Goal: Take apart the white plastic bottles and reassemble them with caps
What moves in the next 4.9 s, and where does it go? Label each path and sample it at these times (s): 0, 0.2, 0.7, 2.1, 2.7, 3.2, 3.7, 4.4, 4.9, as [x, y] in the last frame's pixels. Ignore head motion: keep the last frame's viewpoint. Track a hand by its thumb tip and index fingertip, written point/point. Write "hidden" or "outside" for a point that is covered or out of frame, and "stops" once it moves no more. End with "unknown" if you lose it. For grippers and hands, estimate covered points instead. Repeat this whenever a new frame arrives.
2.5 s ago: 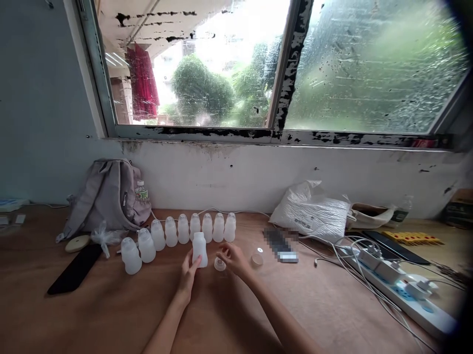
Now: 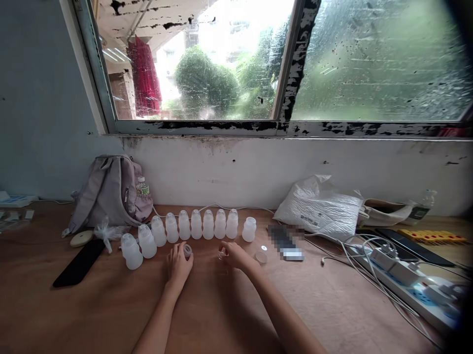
white plastic bottle body: [232, 227] [232, 227] [232, 227] [221, 277] [222, 276] [223, 268] [214, 276] [223, 282] [221, 280]
clear dome cap: [234, 213] [234, 213] [234, 213] [229, 251] [229, 250] [229, 248] [230, 251] [250, 235] [251, 244]
left hand: [190, 253]/[187, 242] [186, 252]/[182, 245] [185, 253]/[181, 242] [220, 259]/[232, 268] [221, 260]/[231, 270] [232, 272]/[229, 264] [212, 258]/[229, 275] [229, 278]/[229, 278] [228, 273]/[228, 275]
right hand: [226, 257]/[220, 253] [225, 257]/[219, 253] [234, 224]/[234, 211] [226, 235]/[227, 241] [229, 233]/[229, 239] [227, 233]/[230, 238] [229, 233]/[230, 241] [252, 222]/[250, 226] [251, 237]/[249, 233]

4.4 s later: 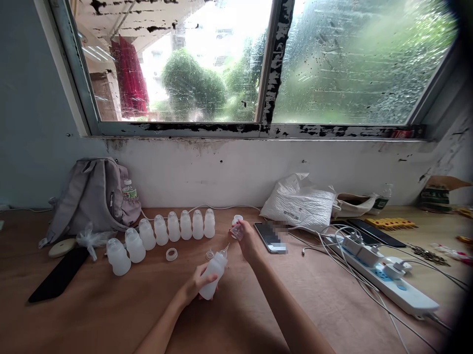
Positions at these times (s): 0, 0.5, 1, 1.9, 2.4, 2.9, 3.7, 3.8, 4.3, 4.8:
white plastic bottle body: [211, 278] [210, 277] [210, 276] [211, 277] [211, 277] [211, 269] [210, 275] [211, 276] [211, 275] [200, 255]
clear dome cap: [236, 231] [237, 239] [238, 247] stops
white screw ring: [220, 259] [219, 255] [218, 255] [220, 256] [220, 257] [212, 247] [211, 249] [214, 250] [217, 251] [222, 243]
clear silicone nipple: [225, 251] [222, 246] [223, 247] [224, 248] [224, 248] [220, 245] [212, 240] [216, 241] [220, 243] [224, 238]
left hand: [217, 273]/[217, 274] [216, 268]/[217, 271] [216, 269]/[217, 271] [217, 270]/[218, 272] [218, 270]/[219, 271] [221, 268]/[217, 260] [212, 273]/[221, 270] [214, 274]/[222, 270] [213, 267]/[219, 270] [199, 252]/[204, 252]
right hand: [238, 219]/[236, 223] [237, 234]/[236, 229] [238, 248]/[234, 242] [249, 242]/[249, 245] [236, 245]/[236, 243] [205, 244]/[204, 243] [223, 233]/[220, 236] [222, 232]/[222, 238] [220, 234]/[221, 240] [224, 233]/[225, 237]

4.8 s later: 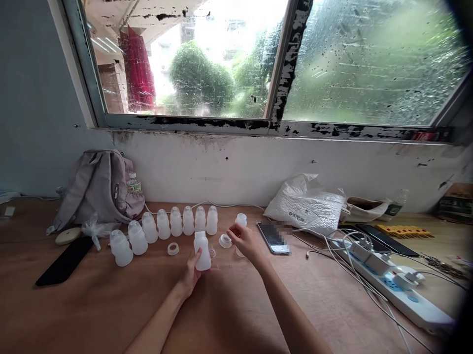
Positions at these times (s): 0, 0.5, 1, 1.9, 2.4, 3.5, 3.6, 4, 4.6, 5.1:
white plastic bottle body: [202, 252] [205, 248] [225, 227] stops
white screw ring: [225, 241] [222, 271] [222, 271] [208, 259] [201, 257] [205, 260] [203, 260] [187, 249] [183, 249] [182, 249]
clear silicone nipple: [228, 237] [222, 269] [222, 269] [209, 257] [203, 255] [208, 258] [207, 259] [219, 251] [220, 252] [216, 250]
left hand: [201, 249]/[206, 249] [207, 254]/[202, 243] [218, 268]/[215, 253] [212, 266]/[213, 255] [205, 259]/[206, 249] [208, 266]/[209, 251] [206, 265]/[207, 251] [189, 252]/[186, 244] [184, 250]/[181, 242] [191, 252]/[192, 248]
right hand: [228, 231]/[228, 235] [218, 248]/[216, 237] [232, 221]/[231, 221] [232, 219]/[229, 215] [206, 258]/[206, 255] [214, 258]/[210, 256] [214, 259]/[209, 256] [222, 255]/[220, 245] [224, 253]/[221, 250] [218, 251]/[216, 248]

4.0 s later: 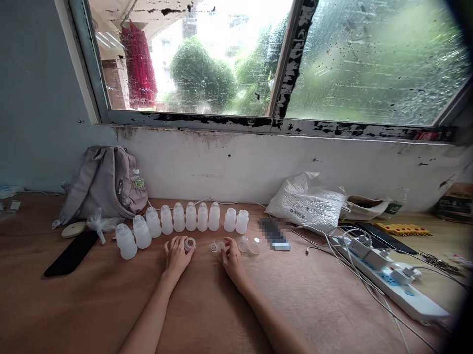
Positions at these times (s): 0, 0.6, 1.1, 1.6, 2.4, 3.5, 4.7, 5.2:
white plastic bottle body: [214, 220] [214, 220] [214, 220] [214, 220] [214, 225] [216, 287] [218, 264] [220, 283]
clear dome cap: [215, 206] [215, 206] [215, 206] [215, 206] [227, 222] [243, 262] [259, 248] [259, 248]
white screw ring: hidden hidden hidden hidden hidden [233, 272] [225, 252] [227, 255]
clear silicone nipple: hidden hidden hidden hidden hidden [240, 266] hidden [229, 247]
left hand: [192, 247]/[189, 239] [187, 244]/[184, 237] [194, 247]/[195, 243] [213, 261]/[214, 250] [206, 251]/[204, 235] [218, 285]/[229, 299] [224, 271]/[222, 256] [223, 272]/[233, 277]
right hand: [225, 249]/[222, 240] [226, 248]/[223, 245] [221, 246]/[218, 243] [221, 247]/[218, 243] [217, 220]/[219, 212] [252, 247]/[247, 255] [217, 249]/[216, 243] [227, 251]/[219, 242]

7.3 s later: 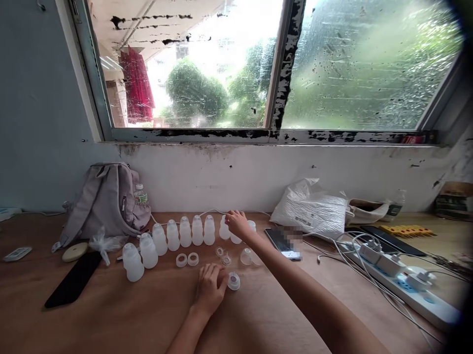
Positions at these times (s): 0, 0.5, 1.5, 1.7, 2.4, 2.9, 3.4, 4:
left hand: [226, 275]/[228, 271] [227, 276]/[229, 275] [212, 270]/[216, 261] [216, 274]/[219, 262] [235, 296]/[235, 270] [232, 290]/[237, 274] stops
right hand: [228, 221]/[226, 222] [228, 225]/[226, 227] [219, 259]/[219, 260] [230, 251]/[229, 257] [237, 281]/[237, 280] [236, 281]/[236, 288] [238, 278]/[242, 287] [237, 278]/[238, 280]

